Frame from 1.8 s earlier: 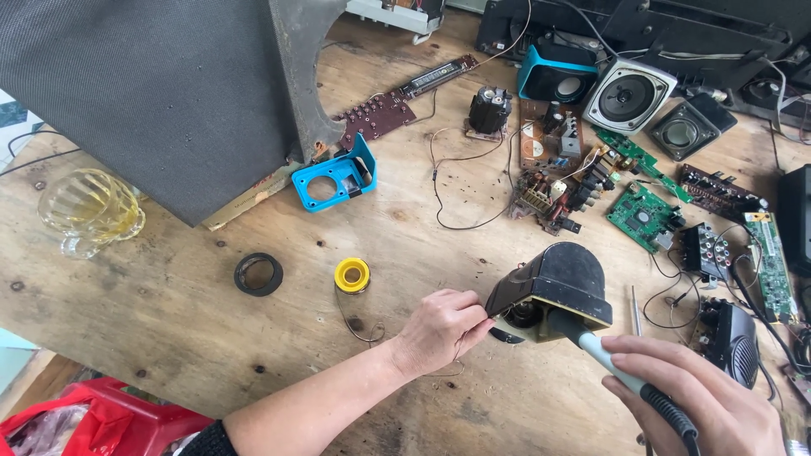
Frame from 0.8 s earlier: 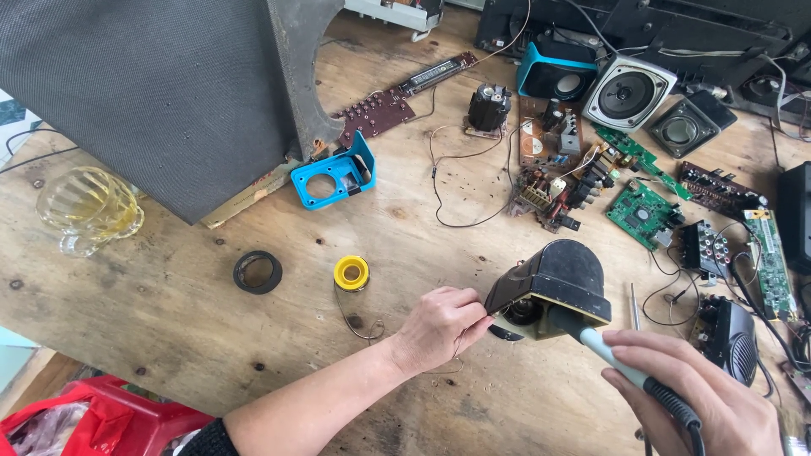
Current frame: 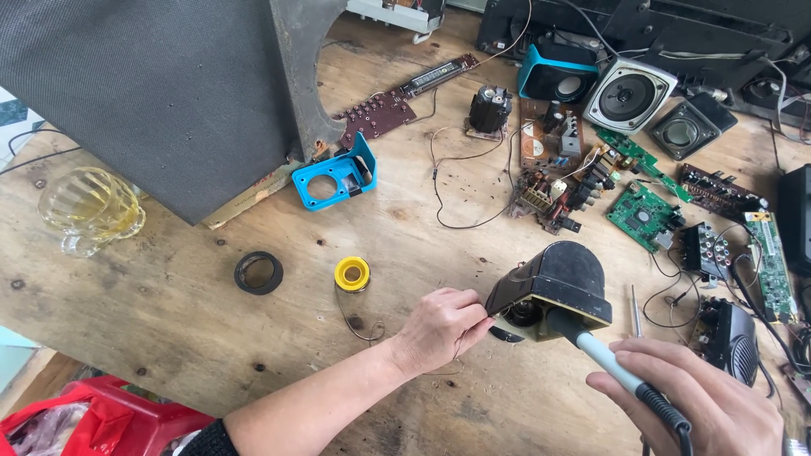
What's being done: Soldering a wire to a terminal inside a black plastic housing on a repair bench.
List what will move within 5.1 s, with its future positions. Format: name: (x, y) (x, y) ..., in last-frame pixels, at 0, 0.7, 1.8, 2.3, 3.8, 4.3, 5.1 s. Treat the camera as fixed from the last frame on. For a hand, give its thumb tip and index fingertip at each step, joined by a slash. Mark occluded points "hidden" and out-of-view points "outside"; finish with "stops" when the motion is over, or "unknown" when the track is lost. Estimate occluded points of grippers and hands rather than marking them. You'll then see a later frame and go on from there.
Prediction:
right hand: (588, 378)/(614, 357) (594, 382)/(587, 354) (583, 361)/(597, 341) (589, 378)/(589, 352) (593, 371)/(597, 344) (600, 372)/(594, 353) (588, 361)/(603, 340)

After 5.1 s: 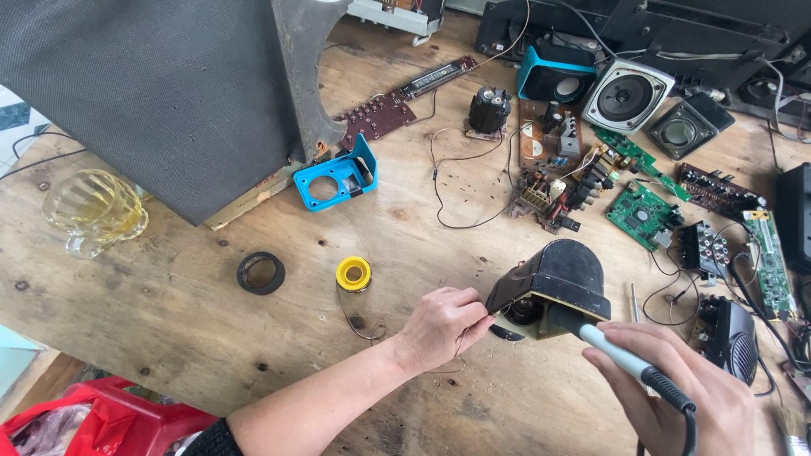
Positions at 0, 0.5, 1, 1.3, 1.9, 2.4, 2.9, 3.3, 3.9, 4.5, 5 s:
soldering iron with pale blue handle: (613, 352) (621, 362) (615, 359) (614, 356) (614, 353) (619, 361) (622, 358) (623, 361) stops
left hand: (492, 314)/(474, 324) (492, 314)/(474, 324) (492, 314)/(475, 323) (492, 315)/(474, 324) (493, 314)/(475, 323) (494, 314)/(477, 322) (490, 316)/(476, 324) (491, 314)/(479, 320) (495, 317)/(499, 280) (495, 315)/(484, 310) (493, 313)/(473, 321)
right hand: (587, 356)/(602, 335) (603, 373)/(600, 357) (598, 372)/(593, 358) (593, 368)/(592, 346) (588, 357)/(603, 337) (601, 374)/(600, 359) (600, 370)/(600, 350) (601, 371)/(600, 352) (602, 372)/(601, 357) (603, 374)/(603, 359) (601, 372)/(605, 363)

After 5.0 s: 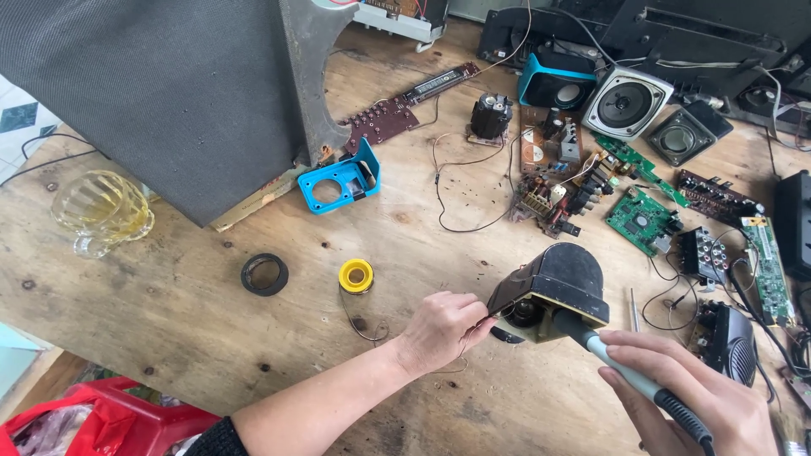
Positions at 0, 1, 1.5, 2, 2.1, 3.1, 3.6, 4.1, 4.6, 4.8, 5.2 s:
black plastic speaker housing: (550, 291) (550, 291) (550, 291) (550, 291) (550, 291) (550, 291) (557, 294) (563, 299) (567, 302) (565, 303) (560, 304)
left hand: (493, 316)/(473, 324) (494, 315)/(474, 324) (493, 316)/(473, 324) (494, 315)/(473, 321) (495, 316)/(473, 321) (496, 316)/(477, 317) (498, 319)/(499, 285) stops
right hand: (600, 374)/(604, 365) (597, 373)/(596, 357) (594, 376)/(593, 356) (596, 380)/(592, 358) (595, 381)/(591, 359) (598, 379)/(596, 360) (600, 379)/(601, 360) (610, 373)/(612, 359) (604, 375)/(591, 347) stops

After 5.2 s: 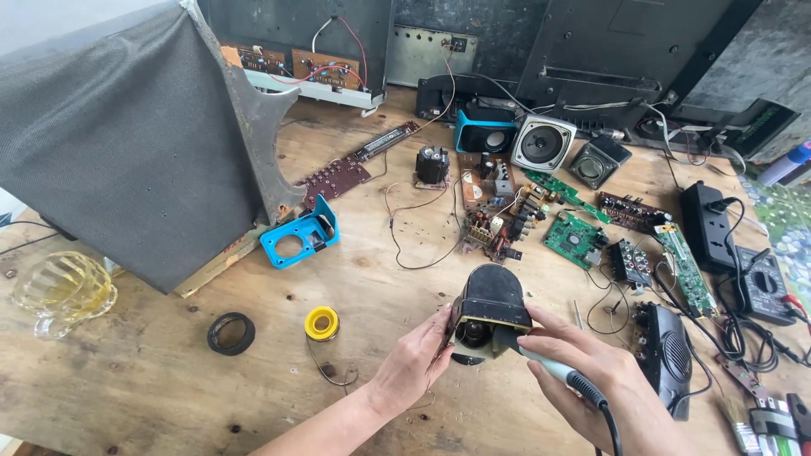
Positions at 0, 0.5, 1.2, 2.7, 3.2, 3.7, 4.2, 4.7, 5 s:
soldering iron with pale blue handle: (547, 362) (545, 360) (538, 357) (533, 348) (528, 346) (528, 347) (528, 353) (532, 346) (534, 348)
right hand: (533, 367)/(520, 351) (532, 370)/(528, 346) (532, 367)/(526, 360) (524, 361)/(520, 338) stops

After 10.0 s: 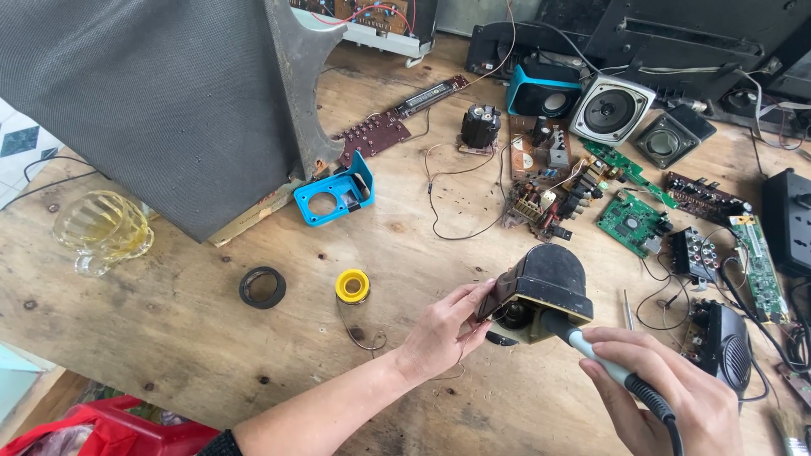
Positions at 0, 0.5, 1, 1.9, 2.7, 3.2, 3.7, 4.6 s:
left hand: (489, 321)/(493, 281) (488, 320)/(494, 282) (488, 321)/(494, 282) (485, 326)/(474, 329) stops

